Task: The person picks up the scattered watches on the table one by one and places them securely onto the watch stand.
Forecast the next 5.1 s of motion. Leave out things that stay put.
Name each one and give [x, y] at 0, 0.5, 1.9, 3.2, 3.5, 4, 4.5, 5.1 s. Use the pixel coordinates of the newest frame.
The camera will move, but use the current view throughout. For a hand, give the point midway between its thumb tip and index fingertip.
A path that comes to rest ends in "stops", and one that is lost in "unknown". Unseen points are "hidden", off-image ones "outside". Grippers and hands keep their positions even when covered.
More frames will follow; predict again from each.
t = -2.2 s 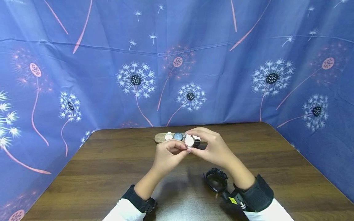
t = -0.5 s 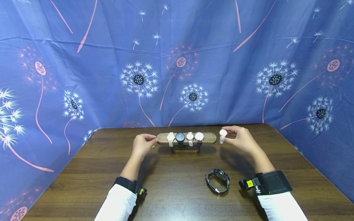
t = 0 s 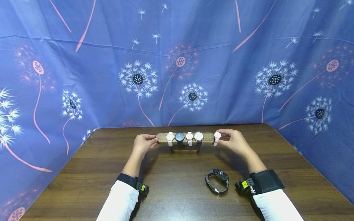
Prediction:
small white watch with rose-gold rim: [217, 136] [215, 137] [208, 136] stops
left hand: [159, 139] [160, 139] [160, 138] [158, 139] [161, 141] [167, 148] stops
right hand: [221, 138] [219, 138] [211, 138] [220, 144] [221, 151] [219, 168] [212, 177] [210, 176]

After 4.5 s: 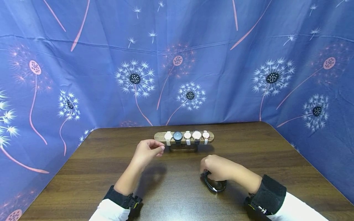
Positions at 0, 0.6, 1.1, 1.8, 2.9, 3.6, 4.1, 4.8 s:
chunky black sports watch: [215, 181] [212, 181] [199, 170] [189, 157] [179, 152] [179, 153] [184, 145] [183, 147]
left hand: [166, 149] [166, 148] [174, 152] [186, 156] [177, 148] [180, 150] [179, 143] [184, 149]
right hand: [210, 176] [208, 175] [200, 162] [192, 150] [191, 145] [184, 154] [189, 147] [187, 148]

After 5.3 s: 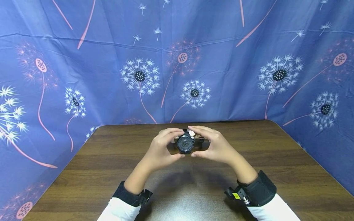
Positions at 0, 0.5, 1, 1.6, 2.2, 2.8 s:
chunky black sports watch: [185, 143] [172, 137] [155, 131] [151, 134] [156, 134] [162, 135]
left hand: [187, 146] [174, 138] [156, 133] [153, 136] [158, 136] [164, 136]
right hand: [194, 143] [206, 135] [218, 131] [222, 135] stops

